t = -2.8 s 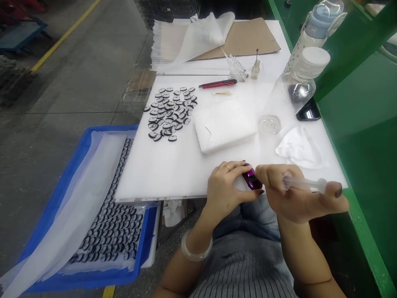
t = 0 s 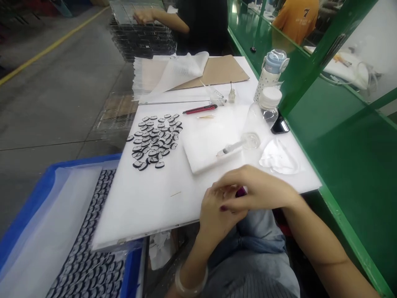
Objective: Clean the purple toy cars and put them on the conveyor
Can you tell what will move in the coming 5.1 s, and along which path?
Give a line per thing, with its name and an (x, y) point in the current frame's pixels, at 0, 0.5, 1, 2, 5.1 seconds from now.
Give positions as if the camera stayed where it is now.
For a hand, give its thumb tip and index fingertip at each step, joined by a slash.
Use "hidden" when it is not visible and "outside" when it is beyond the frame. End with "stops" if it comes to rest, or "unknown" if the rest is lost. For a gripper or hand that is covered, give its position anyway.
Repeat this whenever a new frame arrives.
purple toy car: (240, 193) (238, 193) (238, 194) (237, 186) (236, 184)
white cleaning cloth: (279, 158) (284, 153) (294, 168) (309, 188) (308, 94)
clear bottle with white cap: (262, 118) (262, 118) (262, 118) (262, 118) (273, 121)
left hand: (242, 202)/(241, 183) (237, 203)/(243, 184) (236, 202)/(241, 183) (246, 199)/(243, 181) (75, 246)/(66, 240)
right hand: (221, 206)/(212, 197) (303, 143)/(298, 147) (316, 157)/(312, 164) (326, 181)/(327, 189) (284, 106)/(293, 84)

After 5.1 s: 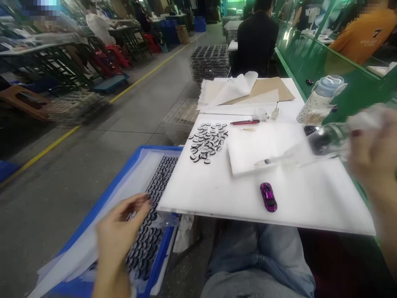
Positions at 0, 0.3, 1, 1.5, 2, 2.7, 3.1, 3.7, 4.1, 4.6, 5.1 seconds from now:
white cleaning cloth: (367, 123) (343, 141) (363, 213) (335, 208) (264, 203) (271, 210) (278, 200) (277, 200) (279, 200) (280, 200) (272, 201)
clear bottle with white cap: (319, 144) (308, 140) stops
small black car window piece: hidden hidden hidden (265, 210) (260, 207) (267, 205) (270, 203) (271, 199) hidden hidden hidden
left hand: (152, 204)/(147, 198) (208, 188)/(207, 183) (203, 189)/(200, 185) (263, 215)/(264, 208) (262, 207)/(263, 202) unknown
right hand: (335, 131)/(349, 111) (367, 113)/(363, 118) (391, 187)/outside (352, 189)/(346, 205) (272, 206)/(265, 202) (279, 214)/(271, 210) (283, 200)/(275, 200) (279, 199)/(276, 201) (277, 199)/(277, 205) (275, 198)/(279, 205) (275, 206)/(270, 201)

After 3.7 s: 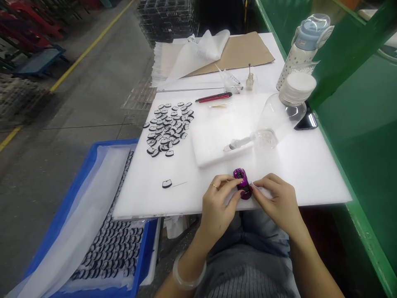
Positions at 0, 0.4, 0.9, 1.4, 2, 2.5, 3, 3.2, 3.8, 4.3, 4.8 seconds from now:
purple toy car: (243, 183) (242, 183) (242, 184) (243, 182) (244, 184) (249, 189) (249, 189) (249, 189) (251, 185) (249, 186) (250, 190)
white cleaning cloth: (252, 186) (254, 186) (256, 185) (247, 187) (287, 187) (293, 167) stops
left hand: (241, 189)/(244, 181) (238, 188)/(243, 179) (242, 196)/(243, 177) (241, 195)/(243, 177) (243, 197)/(244, 180) (251, 192)/(250, 182) (250, 192)/(248, 182) (250, 192)/(248, 182) (253, 188)/(248, 179) (252, 188)/(247, 179) (250, 190)/(248, 185)
right hand: (253, 186)/(250, 187) (252, 185)/(252, 192) (250, 185)/(254, 191) (248, 194)/(243, 189) (276, 169)/(276, 169) (263, 193)/(258, 189) (253, 195)/(255, 186) (252, 197)/(253, 185) (255, 193)/(257, 182) (256, 190)/(252, 185) (271, 188)/(267, 173)

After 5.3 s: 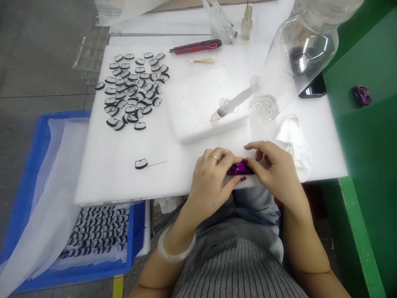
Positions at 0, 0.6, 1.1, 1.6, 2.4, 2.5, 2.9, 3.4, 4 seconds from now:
purple toy car: (240, 167) (266, 165) (357, 154) (373, 172) outside stops
purple toy car: (362, 95) (362, 95) (362, 95) (390, 108) (239, 178) (240, 178) (244, 176) stops
clear plastic syringe: (237, 101) (237, 101) (237, 101) (237, 101) (251, 120) (288, 130) (313, 165) (304, 157) (309, 164)
left hand: (241, 172)/(241, 162) (230, 168)/(234, 163) (237, 169)/(239, 163) (236, 170)/(240, 162) (241, 196)/(249, 169) (243, 193)/(250, 167) (248, 184)/(249, 163) stops
right hand: (248, 157)/(244, 148) (299, 148)/(294, 131) (341, 157)/(348, 146) (382, 111)/(388, 104) (237, 126)/(228, 133) (269, 136)/(256, 135) outside/(309, 184) (369, 140)/(296, 180) outside/(296, 188)

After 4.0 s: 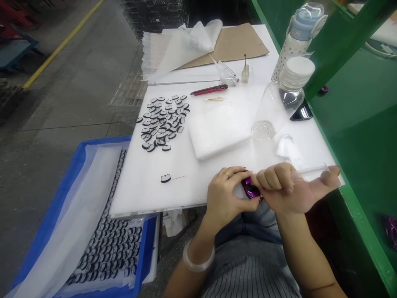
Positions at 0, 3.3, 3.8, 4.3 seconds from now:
clear plastic syringe: (301, 172) (249, 131) stops
thin wooden toothpick: (179, 177) (260, 177) (270, 178) (203, 171)
left hand: (255, 195)/(254, 177) (258, 192)/(249, 170) stops
right hand: (347, 165)/(291, 190) (266, 183)/(267, 181) (267, 178)/(265, 177) (224, 182)/(218, 177)

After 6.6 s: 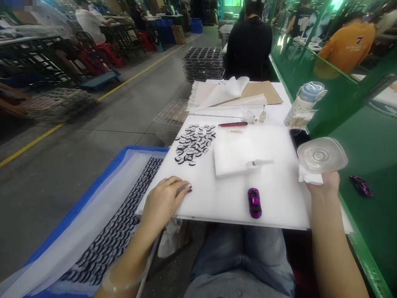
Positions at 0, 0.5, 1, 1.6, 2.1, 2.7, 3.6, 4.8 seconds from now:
white cleaning cloth: (310, 175) (316, 130) (291, 163) (259, 204) (281, 210) (273, 213) (270, 212) (305, 199)
clear bottle with white cap: (321, 156) (299, 151) (296, 154) stops
small black car window piece: hidden hidden (243, 205) (246, 206) (247, 213) (258, 208) hidden hidden
left hand: (190, 186)/(190, 185) (214, 217)/(216, 211) (241, 204)/(246, 200) (244, 209)/(246, 203) (249, 216)/(250, 208) (256, 211)/(260, 202) (251, 205)/(257, 197) (251, 203)/(256, 196)
right hand: (326, 154)/(315, 158) (316, 139)/(322, 123) unknown

